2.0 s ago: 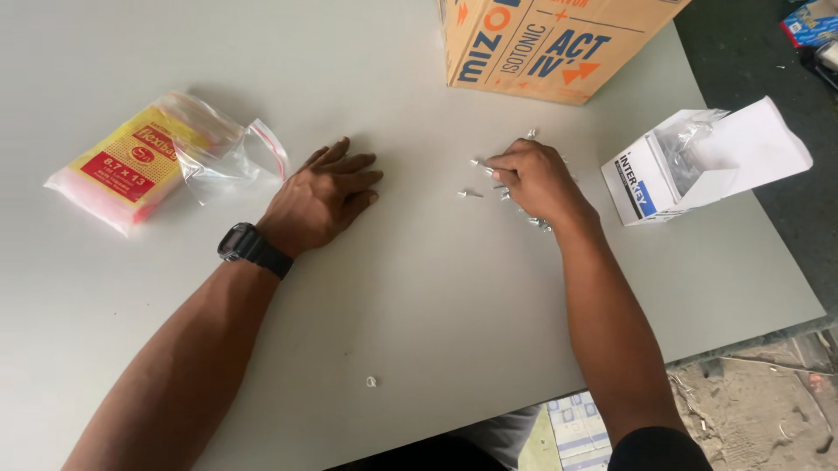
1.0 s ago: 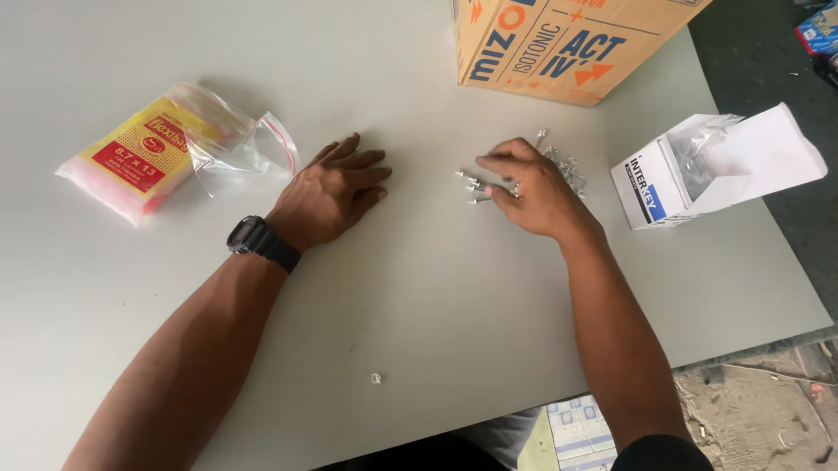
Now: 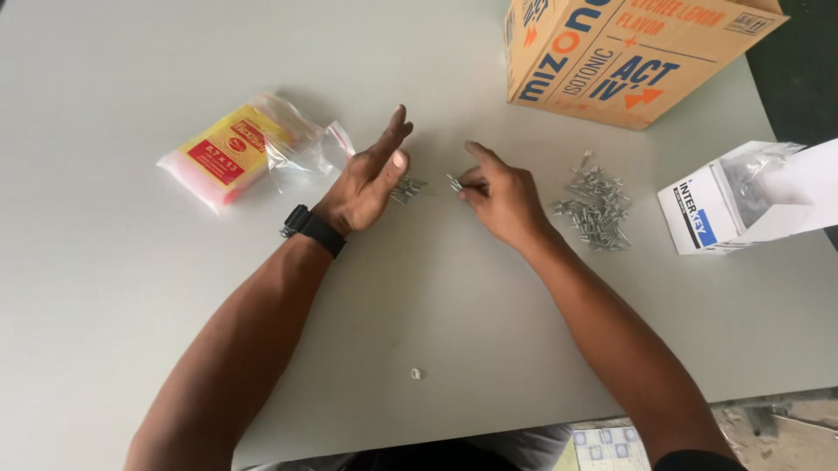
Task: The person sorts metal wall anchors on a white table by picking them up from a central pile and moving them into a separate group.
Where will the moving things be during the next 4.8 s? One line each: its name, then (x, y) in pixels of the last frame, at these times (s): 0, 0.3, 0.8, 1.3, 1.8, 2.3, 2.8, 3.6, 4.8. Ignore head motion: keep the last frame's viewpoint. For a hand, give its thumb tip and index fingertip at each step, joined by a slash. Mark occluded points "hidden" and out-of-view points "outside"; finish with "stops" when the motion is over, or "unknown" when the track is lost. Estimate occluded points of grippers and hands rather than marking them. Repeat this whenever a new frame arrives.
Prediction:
small bunch of metal wall anchors: (456, 184) (419, 187) hidden hidden hidden hidden hidden hidden hidden
small bunch of metal wall anchors: hidden hidden hidden (552, 205) (538, 205) (538, 205) (538, 205) (538, 205) (533, 199)
left hand: (411, 161)/(407, 118) (420, 189)/(410, 135) (422, 200)/(432, 179) (425, 195)/(434, 177) (424, 199)/(435, 181) (424, 198)/(433, 180) (425, 199)/(433, 180) (426, 197)/(433, 181) (427, 194)/(437, 160)
right hand: (442, 179)/(442, 137) (419, 178)/(412, 120) (565, 200)/(560, 183) (553, 205)/(554, 203) (556, 198)/(546, 180) (562, 207)/(552, 199) (575, 205)/(566, 204) (563, 206)/(563, 211) (535, 208)/(529, 196)

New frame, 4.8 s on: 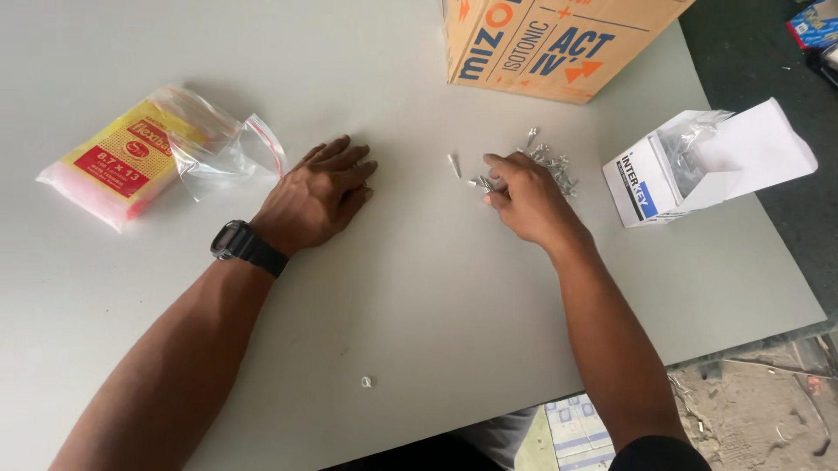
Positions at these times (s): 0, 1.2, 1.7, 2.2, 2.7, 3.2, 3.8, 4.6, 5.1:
small bunch of metal wall anchors: (483, 184) (377, 168) hidden hidden hidden hidden hidden hidden hidden
left hand: (369, 189)/(377, 151) (342, 208)/(334, 161) (370, 199)/(388, 179) (376, 201)/(386, 179) stops
right hand: (485, 193)/(479, 181) (316, 176)/(325, 159) (525, 127)/(532, 102) (541, 144)/(534, 133) (543, 145)/(540, 130) (534, 128)/(532, 106) (548, 138)/(547, 112) (548, 119)/(549, 95) (538, 133)/(539, 99)

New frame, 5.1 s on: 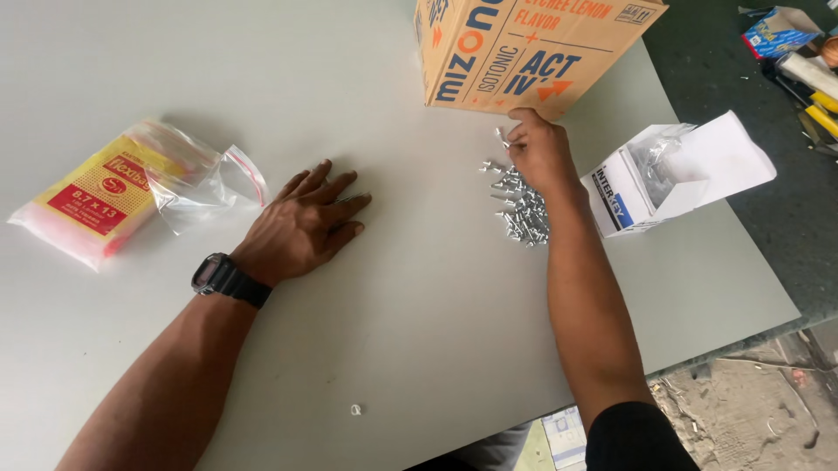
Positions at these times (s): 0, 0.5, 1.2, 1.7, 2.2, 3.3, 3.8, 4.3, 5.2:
small bunch of metal wall anchors: hidden hidden hidden (488, 166) (471, 165) (448, 189) (417, 203) (346, 202) hidden
left hand: (361, 230)/(369, 202) (360, 229)/(368, 202) (361, 230)/(369, 202) (360, 228)/(367, 201) (361, 229)/(369, 201) (360, 232)/(357, 159) (346, 180)/(327, 125) (364, 243)/(326, 148) (350, 220)/(359, 194)
right hand: (517, 151)/(516, 119) (498, 147)/(494, 114) (481, 142)/(476, 122) (496, 171)/(487, 154) (473, 162)/(465, 163) (456, 216)/(452, 191) (418, 226)/(415, 211) (347, 199)/(341, 183) (464, 130)/(456, 117)

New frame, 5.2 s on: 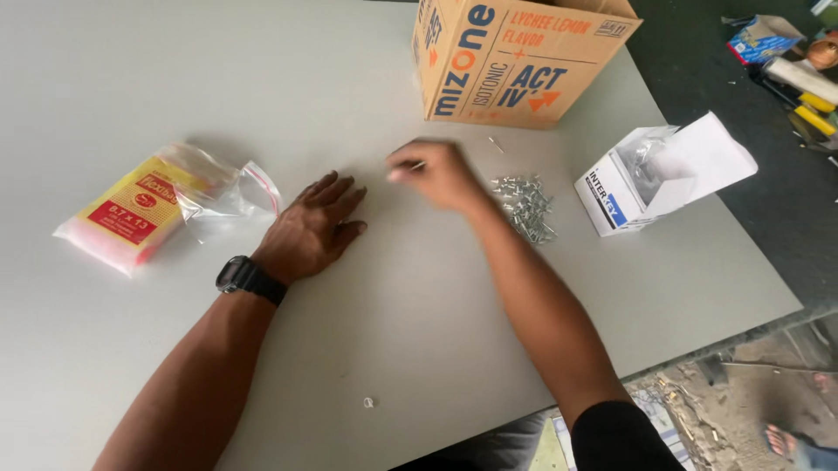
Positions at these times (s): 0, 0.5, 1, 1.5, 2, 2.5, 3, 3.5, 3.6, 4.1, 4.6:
small bunch of metal wall anchors: hidden hidden (495, 188) (467, 201) stops
right hand: (466, 144)/(459, 132) (515, 179)/(495, 169) (492, 191)/(488, 189) (477, 193)/(464, 188) (494, 187)/(487, 184) (474, 195)/(467, 190) (486, 198)/(471, 189) (483, 197)/(470, 188) (486, 194)/(474, 184) (489, 208)/(473, 181) (473, 195)/(459, 171)

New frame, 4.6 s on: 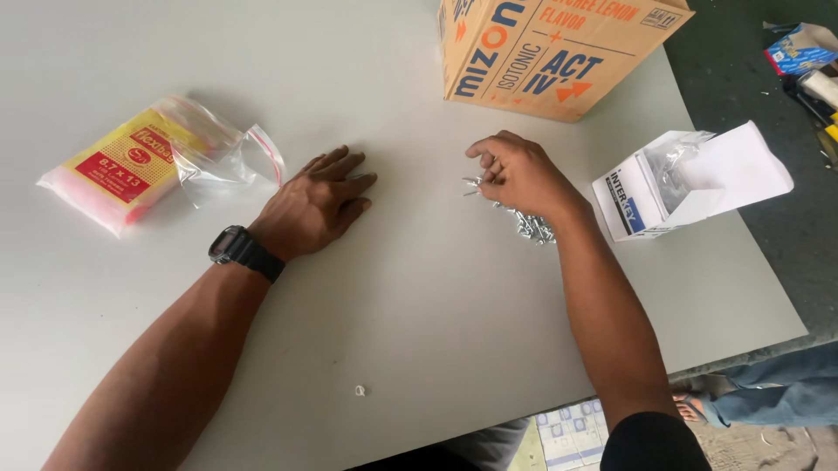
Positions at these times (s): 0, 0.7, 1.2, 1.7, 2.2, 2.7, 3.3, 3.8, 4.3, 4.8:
small bunch of metal wall anchors: (477, 184) (469, 185) (400, 196) (365, 189) hidden hidden hidden hidden hidden hidden
left hand: (366, 204)/(373, 181) (320, 126)/(332, 105) (315, 145)/(322, 113) (328, 145)/(337, 123) (348, 219)/(348, 162) (368, 207)/(375, 184) stops
right hand: (486, 182)/(474, 155) (489, 201)/(477, 187) (381, 193)/(382, 194) (364, 220)/(360, 173) (369, 178)/(373, 153) (519, 202)/(506, 192) (534, 200)/(519, 184) (533, 208)/(522, 194) (521, 205)/(507, 179) (526, 219)/(519, 181)

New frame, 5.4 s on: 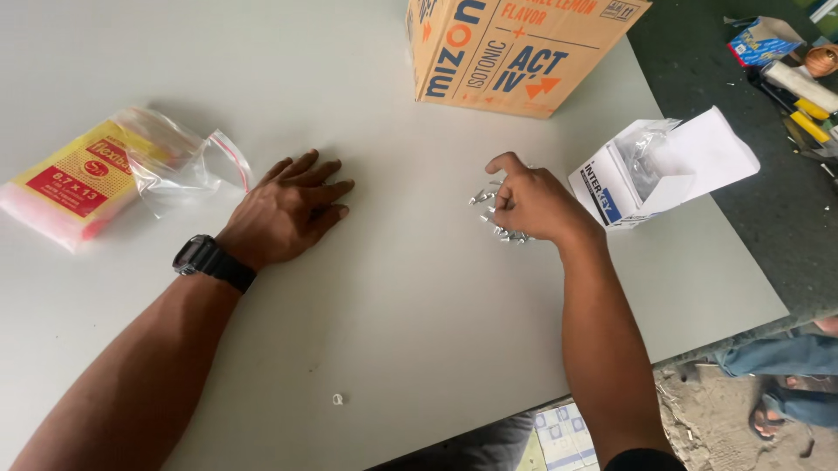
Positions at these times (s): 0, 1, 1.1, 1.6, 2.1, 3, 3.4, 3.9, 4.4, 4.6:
small bunch of metal wall anchors: hidden (466, 189) (469, 190) (469, 190) (452, 188) (421, 184) (334, 190) hidden hidden hidden
left hand: (346, 210)/(352, 185) (346, 210)/(353, 186) (346, 211)/(353, 186) (347, 212)/(353, 188) (354, 197)/(363, 170) (293, 137)/(303, 110) (288, 135)/(296, 111) (348, 210)/(338, 152) (334, 206)/(343, 177) (343, 203)/(350, 177)
right hand: (509, 205)/(503, 166) (490, 175)/(481, 162) (504, 185)/(496, 170) (496, 193)/(482, 190) (476, 200)/(468, 188) (409, 196)/(398, 195) (337, 192)/(327, 184) (366, 217)/(362, 166) (513, 173)/(509, 155) (513, 179)/(505, 169)

